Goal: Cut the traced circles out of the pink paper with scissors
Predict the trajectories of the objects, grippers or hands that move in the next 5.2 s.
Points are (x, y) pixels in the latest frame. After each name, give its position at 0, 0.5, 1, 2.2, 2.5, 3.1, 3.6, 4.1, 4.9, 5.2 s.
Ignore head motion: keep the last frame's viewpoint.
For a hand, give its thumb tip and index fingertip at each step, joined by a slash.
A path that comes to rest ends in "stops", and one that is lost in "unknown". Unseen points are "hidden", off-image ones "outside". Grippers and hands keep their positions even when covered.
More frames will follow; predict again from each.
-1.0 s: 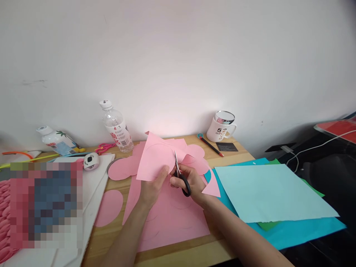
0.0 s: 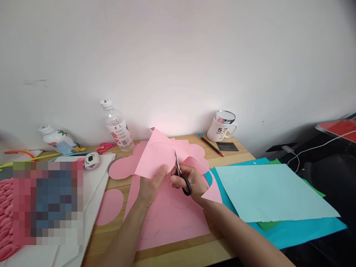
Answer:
black-handled scissors: (180, 173) (180, 173) (180, 173) (181, 173) (181, 173) (181, 172) (180, 172) (179, 173) (174, 185) (240, 200)
left hand: (166, 166)/(162, 163) (170, 169)/(168, 167) (169, 167)/(167, 166) (172, 170)/(164, 159) (170, 170)/(163, 157) (171, 170)/(163, 156) (168, 166)/(163, 157) (169, 167)/(167, 163) (156, 155)/(159, 158) (155, 155)/(154, 154)
right hand: (169, 179)/(174, 180) (169, 182)/(175, 176) (170, 181)/(174, 175) (170, 183)/(178, 181) (169, 184)/(179, 181) (170, 179)/(174, 179) (170, 178)/(172, 178) (167, 181)/(175, 179) (171, 197)/(170, 192) (274, 219)/(231, 216)

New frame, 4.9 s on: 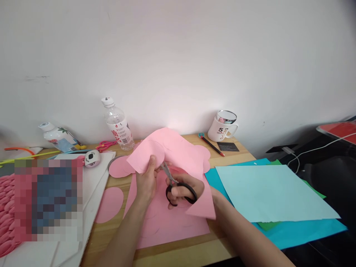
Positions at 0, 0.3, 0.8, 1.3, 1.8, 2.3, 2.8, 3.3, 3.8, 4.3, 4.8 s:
black-handled scissors: (174, 184) (241, 199) (176, 179) (178, 174) stops
pink paper sheet with traced circles: (174, 151) (174, 154) (177, 147) (184, 144) (186, 142) (186, 143) (186, 143) (186, 142) (183, 148) (185, 150) (186, 152)
left hand: (157, 153)/(159, 157) (155, 154)/(154, 153) (152, 154)/(150, 150) (158, 157)/(153, 151) (162, 159)/(159, 153) (163, 160)/(159, 153) (161, 159)/(157, 153) (161, 159)/(156, 153) (160, 158)/(155, 155) (167, 161)/(162, 161) (167, 162)/(162, 164)
right hand: (171, 196)/(171, 191) (275, 219)/(232, 215) (171, 193)/(170, 185) (171, 185)/(169, 177) (173, 183)/(173, 178) (172, 182)/(175, 179) (172, 181)/(175, 179) (171, 180)/(175, 181) (171, 181)/(175, 183) (172, 184)/(174, 177) (172, 184)/(174, 177)

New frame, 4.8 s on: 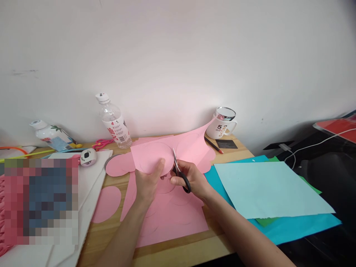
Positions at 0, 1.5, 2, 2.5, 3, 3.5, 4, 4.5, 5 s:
left hand: (165, 161)/(160, 163) (166, 161)/(163, 171) (166, 161)/(162, 169) (166, 160)/(162, 172) (164, 160)/(161, 172) (166, 161)/(163, 174) (166, 162)/(163, 173) (165, 161)/(161, 173) (170, 163)/(165, 176)

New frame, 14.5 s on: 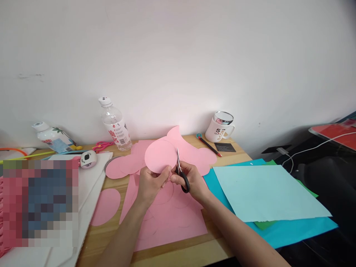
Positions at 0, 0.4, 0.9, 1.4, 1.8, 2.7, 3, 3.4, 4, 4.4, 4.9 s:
left hand: (170, 169)/(164, 181) (170, 168)/(165, 180) (171, 168)/(163, 181) (170, 168)/(162, 179) (168, 169)/(158, 181) (167, 167)/(157, 180) (168, 167)/(159, 182) (170, 169)/(161, 179) (170, 169)/(160, 176) (168, 168)/(158, 177) (168, 166)/(161, 181)

